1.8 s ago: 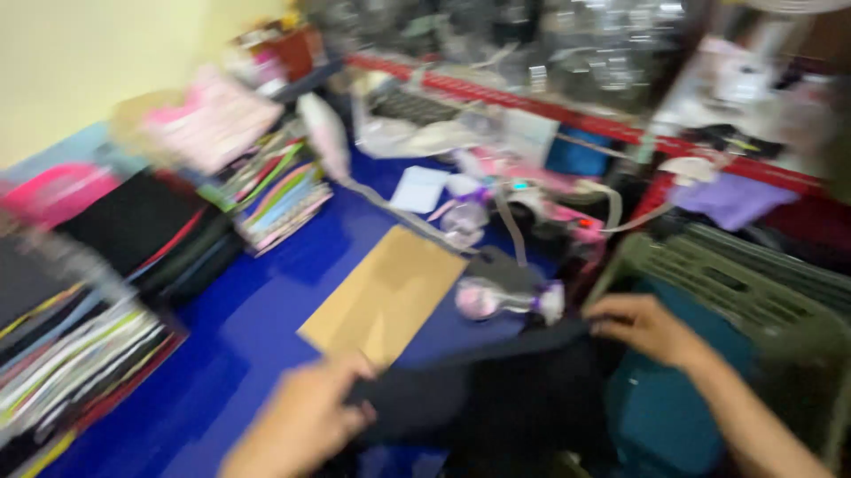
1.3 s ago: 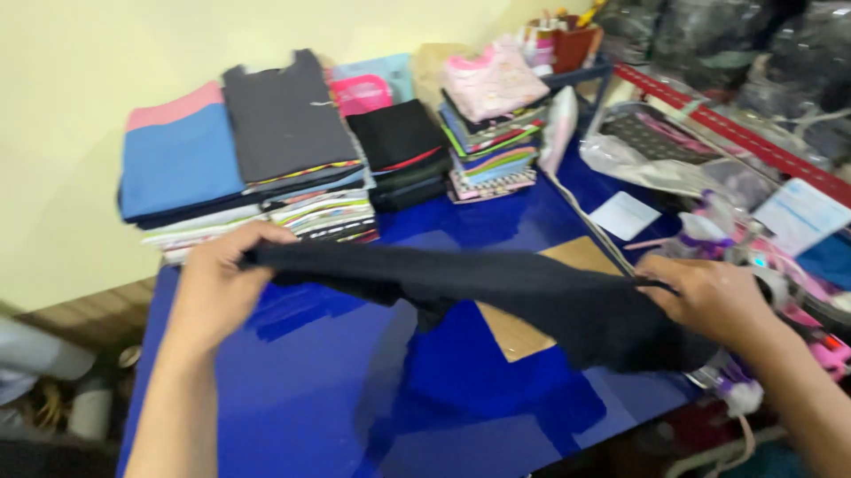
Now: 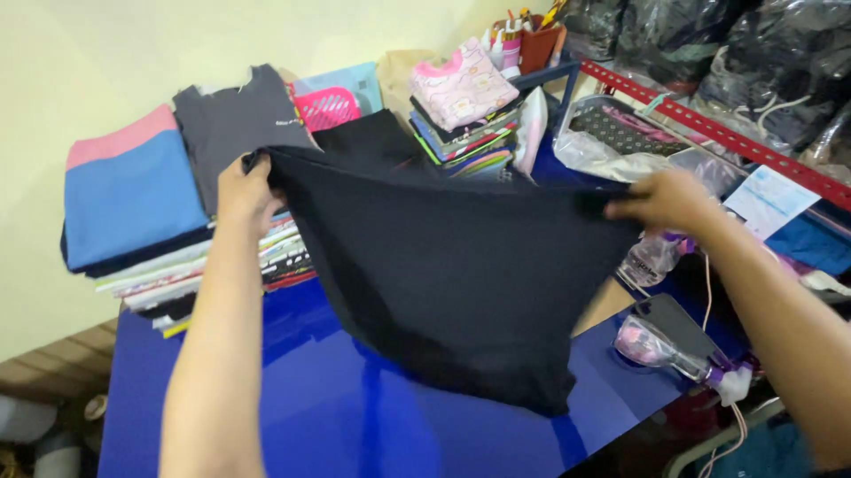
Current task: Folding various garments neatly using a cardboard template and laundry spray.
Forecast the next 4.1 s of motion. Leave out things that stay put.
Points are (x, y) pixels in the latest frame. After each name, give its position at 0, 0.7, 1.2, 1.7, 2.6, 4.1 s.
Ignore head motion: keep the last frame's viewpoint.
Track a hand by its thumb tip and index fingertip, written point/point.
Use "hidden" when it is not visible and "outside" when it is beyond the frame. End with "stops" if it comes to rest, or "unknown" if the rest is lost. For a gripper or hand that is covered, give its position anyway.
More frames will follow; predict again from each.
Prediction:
black T-shirt with white and red logo: (445, 272) (430, 336) (421, 357) (413, 377) (420, 381) (435, 436)
clear spray bottle with white and purple trigger: (672, 356) (672, 356) (670, 381) (561, 316) (571, 323) hidden
left hand: (262, 143)/(259, 135) (241, 357)/(244, 346) unknown
right hand: (618, 205)/(636, 206) (552, 433)/(550, 424) (710, 371)/(705, 381) (522, 288)/(516, 264) (520, 296)/(518, 282) (582, 336)/(584, 320)

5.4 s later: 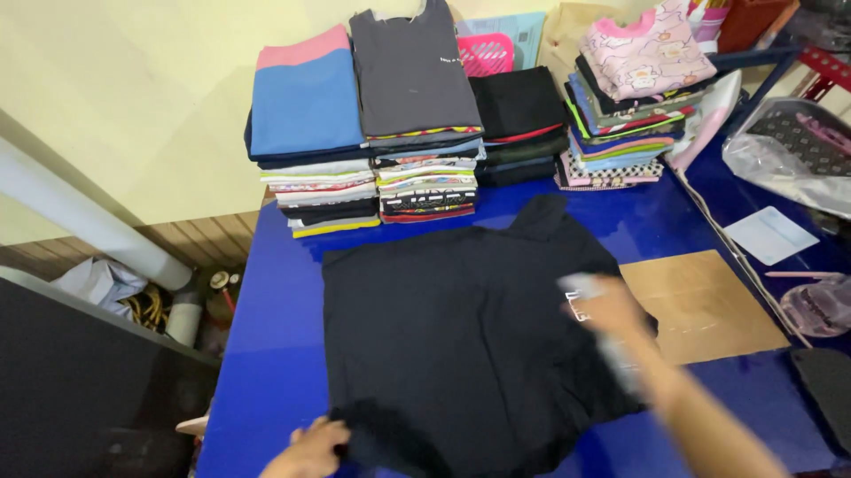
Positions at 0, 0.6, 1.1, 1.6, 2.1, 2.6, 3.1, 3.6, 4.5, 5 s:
black T-shirt with white and red logo: (472, 345) (454, 315) (454, 315) (454, 315) (454, 315) (454, 315) (454, 315) (454, 315) (433, 368) (445, 308)
brown cardboard folding template: (694, 308) (694, 308) (694, 308) (694, 308) (677, 296) (731, 243) (541, 279) (544, 293) (486, 251) (486, 251)
clear spray bottle with white and purple trigger: (612, 345) (565, 416) (782, 383) (775, 397) stops
left hand: (328, 457)/(355, 445) (408, 389)/(401, 375) (424, 347)/(414, 327) (640, 446)/(658, 437) (555, 273)/(551, 246) (628, 368)/(634, 351) unknown
right hand: (567, 313)/(568, 294) (529, 386)/(535, 371) (796, 348)/(836, 347) (686, 348)/(696, 339) (675, 287)/(735, 255) (788, 225)/(827, 216) (602, 265)/(617, 259) (586, 286)/(611, 282) (643, 477)/(659, 452) (595, 261)/(595, 246)

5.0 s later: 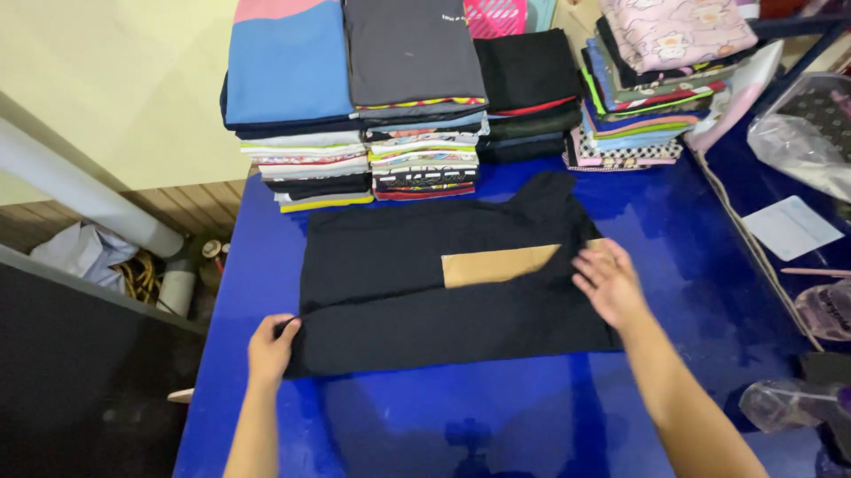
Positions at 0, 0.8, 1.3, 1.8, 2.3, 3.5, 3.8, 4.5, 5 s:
black T-shirt with white and red logo: (439, 303) (426, 317) (431, 324) (424, 325) (426, 312) (453, 338) (451, 341) (452, 345) (467, 327)
left hand: (296, 325)/(291, 324) (300, 342)/(290, 325) (511, 260)/(507, 248) (497, 264)/(491, 259) (500, 282)/(511, 272) (296, 307)/(294, 303) (295, 310)/(296, 298) (303, 325)/(306, 283) (431, 332)/(443, 308)
right hand: (602, 262)/(602, 245) (566, 315)/(563, 282) (577, 261)/(577, 249) (561, 262)/(567, 254) (586, 262)/(578, 262) (582, 382)/(567, 364) (585, 256)/(585, 249) (587, 255)/(601, 241) (594, 385)/(596, 361)

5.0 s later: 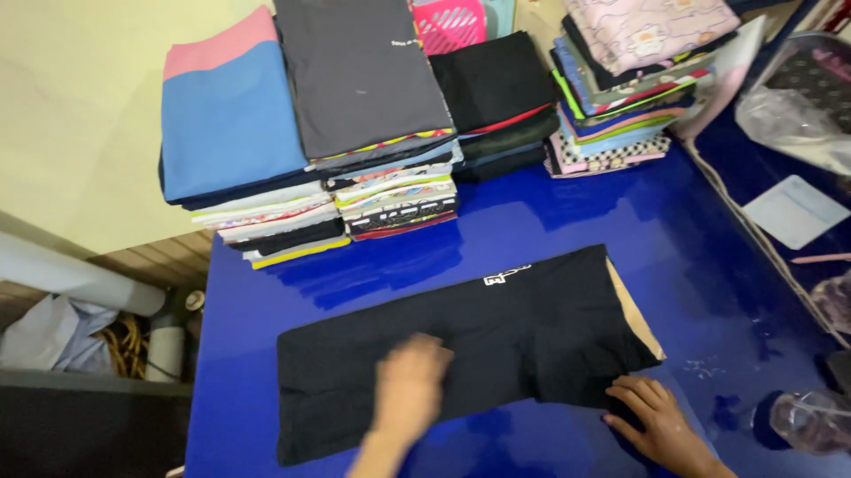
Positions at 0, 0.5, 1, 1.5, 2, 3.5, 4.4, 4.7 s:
black T-shirt with white and red logo: (465, 352) (452, 358) (430, 368) (448, 361) (472, 357) (507, 344) stops
brown cardboard folding template: (634, 312) (634, 312) (634, 312) (634, 312) (634, 312) (421, 375) (294, 394) (294, 394)
left hand: (425, 379)/(435, 351) (542, 342)/(531, 324) (487, 352)/(475, 317) (297, 389)/(261, 383) (346, 354)/(333, 312) (416, 352)/(420, 347) (394, 410)/(383, 389) (425, 406)/(407, 386)
right hand: (607, 416)/(607, 388) (614, 298)/(612, 289) (582, 319)/(590, 289) (470, 366)/(473, 321) (601, 307)/(630, 291) (576, 320)/(589, 289) (590, 351)/(597, 318) (612, 386)/(607, 374)

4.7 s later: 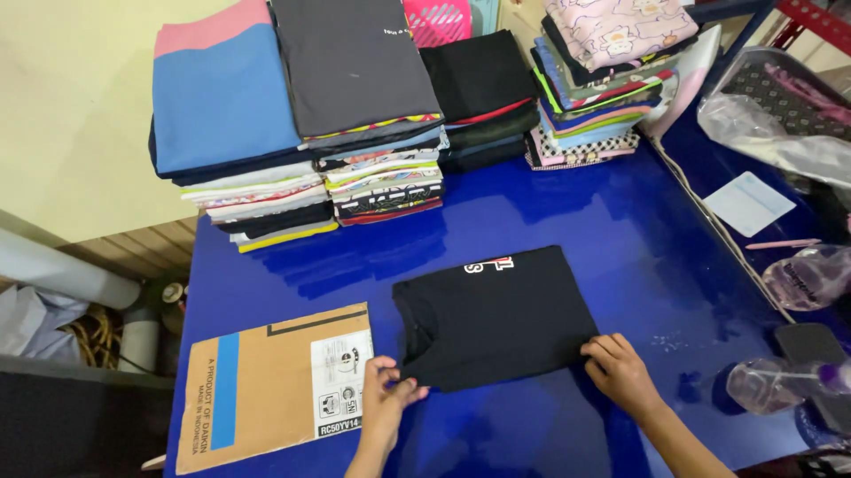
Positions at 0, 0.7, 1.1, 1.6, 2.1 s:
black T-shirt with white and red logo: (495, 321) (492, 345) (489, 333) (344, 157) (249, 88)
left hand: (414, 383)/(397, 365) (449, 381)/(445, 339) (462, 344)/(441, 342) (265, 186)/(235, 140) (196, 126)/(167, 106)
right hand: (590, 362)/(585, 349) (474, 306)/(482, 278) (517, 314)/(511, 312) (386, 102)/(389, 35) (296, 75)/(293, 46)

